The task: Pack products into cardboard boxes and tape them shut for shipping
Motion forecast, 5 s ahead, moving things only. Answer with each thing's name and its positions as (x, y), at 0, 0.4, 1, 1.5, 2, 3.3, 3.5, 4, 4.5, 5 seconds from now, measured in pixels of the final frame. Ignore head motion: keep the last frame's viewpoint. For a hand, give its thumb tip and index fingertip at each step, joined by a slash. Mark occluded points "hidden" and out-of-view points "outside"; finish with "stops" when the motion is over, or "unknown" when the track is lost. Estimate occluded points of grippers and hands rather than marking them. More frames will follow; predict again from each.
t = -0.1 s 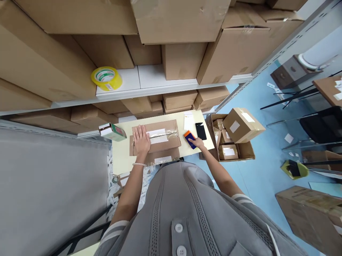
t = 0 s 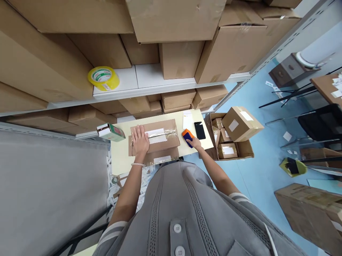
orange and blue tape dispenser: (188, 138) (184, 121) (136, 76) (140, 75) stops
brown cardboard shipping box: (155, 142) (156, 142) (156, 142) (156, 142) (156, 140) (158, 132) (155, 129) (156, 131) (154, 131) (152, 130)
left hand: (147, 134)/(142, 126) (147, 134)/(142, 126) (148, 134)/(141, 126) (145, 135)/(141, 127) (136, 133)/(127, 130) (96, 142)/(118, 134) (101, 145)/(122, 139) (108, 144)/(127, 139) (120, 144)/(132, 142) (129, 142)/(132, 139)
right hand: (186, 140)/(190, 141) (181, 126)/(186, 128) (138, 84)/(142, 77) (153, 94)/(156, 91) (173, 129)/(175, 128) unknown

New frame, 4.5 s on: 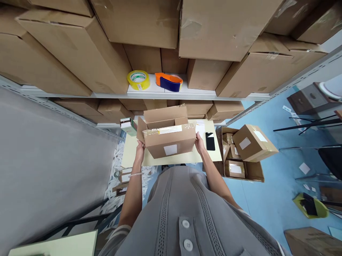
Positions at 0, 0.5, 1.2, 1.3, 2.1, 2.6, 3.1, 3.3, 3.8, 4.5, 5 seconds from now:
brown cardboard shipping box: (168, 133) (166, 131) (165, 133) (165, 134) (164, 138) (168, 137) (169, 138) (170, 137) (168, 139) (163, 142) (147, 188)
left hand: (138, 138)/(148, 138) (145, 138)/(147, 136) (152, 133)/(155, 132) (160, 135)/(162, 132) (155, 156)/(161, 156) (155, 156)/(162, 156) (156, 156)/(162, 156) (160, 157)/(162, 156) (161, 159)/(162, 160) (141, 161)/(144, 160) (124, 234)/(134, 230)
right hand: (198, 131)/(189, 133) (189, 137)/(186, 136) (186, 127)/(186, 128) (179, 128)/(178, 130) (176, 134)/(180, 132) (198, 136)/(195, 132) (193, 143)/(198, 133) (193, 144)/(200, 135) (188, 143)/(194, 140) (190, 148)/(192, 151) (180, 177)/(184, 176)

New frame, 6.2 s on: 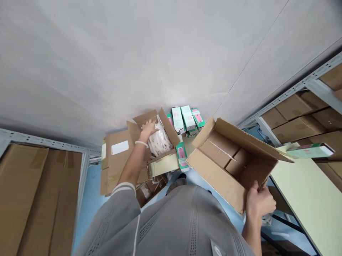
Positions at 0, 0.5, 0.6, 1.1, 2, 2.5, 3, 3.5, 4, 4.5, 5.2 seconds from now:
brown cardboard shipping box: (232, 162) (227, 165) (225, 164) (214, 161) (208, 159) (208, 159) (209, 159) (209, 161) (217, 165) (220, 165) (210, 163)
bunch of white paper strips: hidden (147, 128) (145, 128) (156, 119) (209, 147) (213, 147) (215, 147) (205, 158) (206, 159) (206, 158) (202, 159)
bunch of white paper strips: hidden hidden hidden hidden hidden hidden hidden hidden hidden (158, 132) (181, 135)
left hand: (159, 130)/(157, 122) (157, 132)/(157, 129) (154, 130)/(155, 129) (153, 125)/(157, 119) (205, 152)/(211, 148) (211, 155)/(217, 151) (211, 155)/(218, 153) (200, 154)/(209, 149) (161, 129)/(157, 124) (162, 137)/(162, 135) (171, 135)/(173, 130)
right hand: (257, 182)/(258, 189) (252, 185)/(255, 192) (250, 185)/(253, 190) (241, 183)/(242, 187) (239, 186)/(238, 188) (239, 186)/(239, 189) (240, 185)/(239, 188) (242, 186)/(241, 189) (245, 185)/(246, 189) (246, 186)/(247, 192) (240, 185)/(240, 190)

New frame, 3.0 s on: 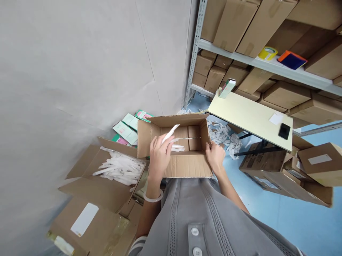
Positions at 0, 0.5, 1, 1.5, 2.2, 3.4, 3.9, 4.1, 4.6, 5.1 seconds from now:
brown cardboard shipping box: (178, 144) (180, 145) (187, 143) (189, 141) (182, 147) (183, 148) stops
bunch of white paper strips: (170, 134) (176, 146) (177, 145) (177, 145) (174, 149) (174, 150) hidden hidden hidden hidden
bunch of white paper strips: hidden hidden hidden (117, 162) (124, 154) (184, 146) hidden hidden hidden hidden
left hand: (172, 144)/(176, 137) (162, 151)/(166, 141) (117, 157)/(108, 156) (126, 163)/(125, 160) (111, 165)/(111, 158) (117, 157)/(108, 154) (131, 169)/(123, 162) (126, 168)/(123, 161) (139, 165)/(130, 160) (134, 161)/(131, 159)

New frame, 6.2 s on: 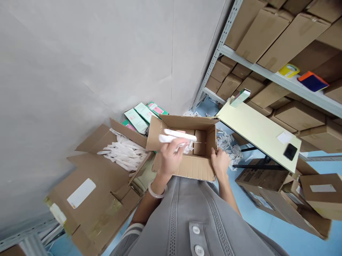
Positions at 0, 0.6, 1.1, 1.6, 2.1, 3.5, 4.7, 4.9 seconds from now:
brown cardboard shipping box: (185, 146) (186, 145) (185, 147) (195, 149) (218, 142) (278, 124) (266, 127) (266, 130)
bunch of white paper strips: (177, 137) (184, 131) (185, 132) (192, 135) (216, 130) (280, 111) hidden hidden
left hand: (187, 144)/(187, 140) (191, 141)/(193, 140) (193, 142)/(194, 140) (201, 148)/(200, 137) (225, 143)/(223, 134) (277, 109)/(279, 108) (248, 96)/(245, 91) (249, 96)/(246, 90)
right hand: (214, 149)/(214, 152) (215, 151)/(215, 153) (215, 152)/(215, 154) (224, 155)/(223, 158) (242, 152)/(240, 156) (291, 144)/(286, 148) (286, 137)/(283, 142) (287, 140)/(285, 144)

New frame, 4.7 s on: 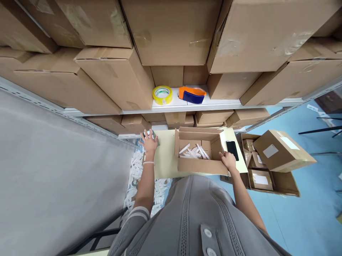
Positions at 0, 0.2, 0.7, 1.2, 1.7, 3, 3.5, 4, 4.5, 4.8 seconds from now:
green and pink product carton: (148, 136) (149, 136) (150, 137) (150, 137) (151, 139) hidden hidden (200, 150) (203, 150) (203, 150)
right hand: (220, 153)/(222, 156) (223, 154)/(224, 157) (223, 154)/(225, 155) (224, 153)/(226, 155) (223, 153)/(226, 155) (221, 153)/(222, 154) (221, 153)/(222, 154) (221, 153)/(222, 154) (225, 154)/(232, 152) (228, 151)/(236, 149)

